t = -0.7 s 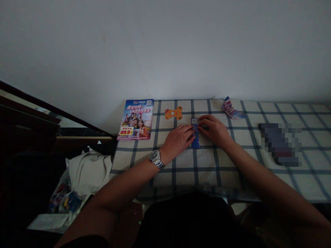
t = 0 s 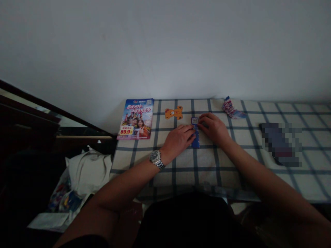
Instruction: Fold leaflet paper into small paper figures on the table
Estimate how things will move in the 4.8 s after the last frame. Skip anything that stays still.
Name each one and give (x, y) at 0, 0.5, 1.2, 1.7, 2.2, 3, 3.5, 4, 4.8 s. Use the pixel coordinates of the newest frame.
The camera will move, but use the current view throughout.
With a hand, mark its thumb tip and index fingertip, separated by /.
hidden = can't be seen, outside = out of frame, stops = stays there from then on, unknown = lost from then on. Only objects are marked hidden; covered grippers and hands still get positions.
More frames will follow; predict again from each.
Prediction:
right hand: (199, 124)/(198, 125) (198, 116)/(198, 117) (199, 122)/(198, 122) (199, 128)/(197, 124) (199, 135)/(197, 128) (201, 146)/(197, 134) (199, 132)/(198, 130) (200, 142)/(197, 132) (200, 137)/(197, 132)

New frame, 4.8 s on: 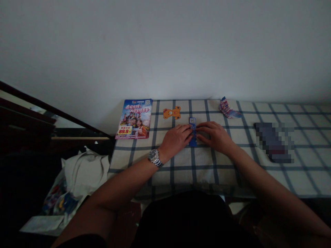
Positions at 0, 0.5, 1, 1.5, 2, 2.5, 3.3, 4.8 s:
folded blue printed leaflet piece: (193, 133) (190, 133) (186, 130) (188, 128) (189, 128) (188, 126) (188, 126) (187, 131)
left hand: (192, 136)/(193, 131) (189, 136)/(191, 131) (186, 135)/(188, 127) (185, 132)/(188, 129) (188, 133)/(189, 128) (184, 130)/(184, 129) (185, 130)/(187, 129) (182, 131)/(183, 131)
right hand: (198, 136)/(195, 131) (196, 130)/(191, 124) (195, 132)/(191, 127) (194, 133)/(191, 128) (195, 130)/(192, 129) (195, 130)/(192, 125) (191, 135)/(187, 130) (193, 136)/(190, 134)

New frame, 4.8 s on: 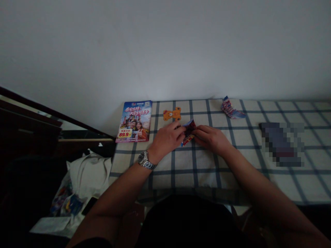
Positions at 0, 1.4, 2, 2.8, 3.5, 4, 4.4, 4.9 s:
folded blue printed leaflet piece: (188, 133) (189, 132) (190, 134) (191, 133) (190, 135) (190, 134) (189, 135) (189, 141)
left hand: (183, 133)/(184, 133) (183, 131)/(185, 126) (184, 134)/(188, 128) (187, 132)/(187, 130) (182, 133)/(190, 126) (183, 133)/(190, 127) (185, 127)/(185, 125) (185, 129)/(183, 133)
right hand: (194, 138)/(191, 135) (195, 135)/(193, 133) (196, 134)/(192, 128) (196, 134)/(193, 128) (198, 133)/(193, 128) (197, 132)/(194, 128) (196, 135)/(192, 131) (195, 139)/(190, 136)

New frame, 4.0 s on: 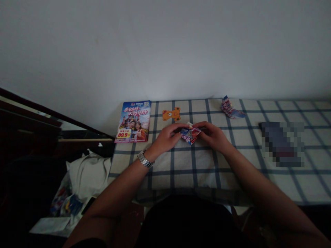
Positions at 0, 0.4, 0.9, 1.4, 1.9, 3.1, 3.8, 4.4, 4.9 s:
folded blue printed leaflet piece: (190, 134) (188, 135) (188, 142) (190, 140) (189, 136) (192, 135) (189, 131) stops
left hand: (182, 134)/(189, 127) (184, 127)/(184, 125) (184, 129)/(182, 133) (186, 130)/(182, 133) (185, 129)/(181, 132) (190, 137)/(190, 125) (188, 135)/(183, 128) (184, 131)/(180, 132) (184, 132)/(181, 131)
right hand: (197, 133)/(193, 128) (196, 135)/(192, 131) (195, 140)/(190, 136) (197, 135)/(190, 134) (200, 129)/(193, 124) (200, 131)/(196, 126) (197, 131)/(197, 132) (197, 130)/(201, 133) (195, 132)/(200, 131)

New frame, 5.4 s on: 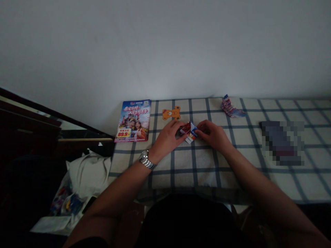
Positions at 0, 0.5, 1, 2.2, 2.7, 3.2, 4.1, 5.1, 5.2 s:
left hand: (188, 134)/(187, 127) (187, 132)/(188, 125) (186, 131)/(187, 123) (186, 132)/(189, 123) (186, 131)/(188, 124) (185, 131)/(189, 129) (185, 128)/(183, 130) (186, 130)/(185, 130) (187, 132)/(185, 129)
right hand: (195, 132)/(198, 129) (191, 134)/(192, 124) (193, 133)/(188, 124) (193, 133)/(187, 126) (191, 133)/(187, 128) (195, 129)/(194, 124) (197, 127)/(198, 123) stops

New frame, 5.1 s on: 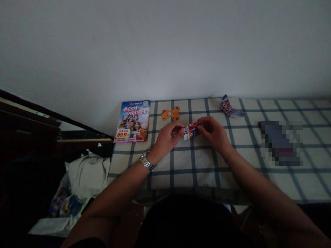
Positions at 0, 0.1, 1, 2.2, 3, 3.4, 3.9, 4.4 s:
left hand: (186, 130)/(184, 130) (186, 132)/(184, 129) (187, 136)/(191, 133) (186, 134)/(185, 131) (184, 131)/(185, 128) (183, 131)/(185, 127) (183, 131)/(186, 127) (186, 134)/(187, 129)
right hand: (197, 128)/(198, 122) (198, 127)/(200, 122) (198, 127)/(197, 126) (191, 134)/(190, 127) (190, 135)/(188, 127) (192, 135)/(185, 128) (190, 135)/(184, 129) (192, 134)/(187, 132)

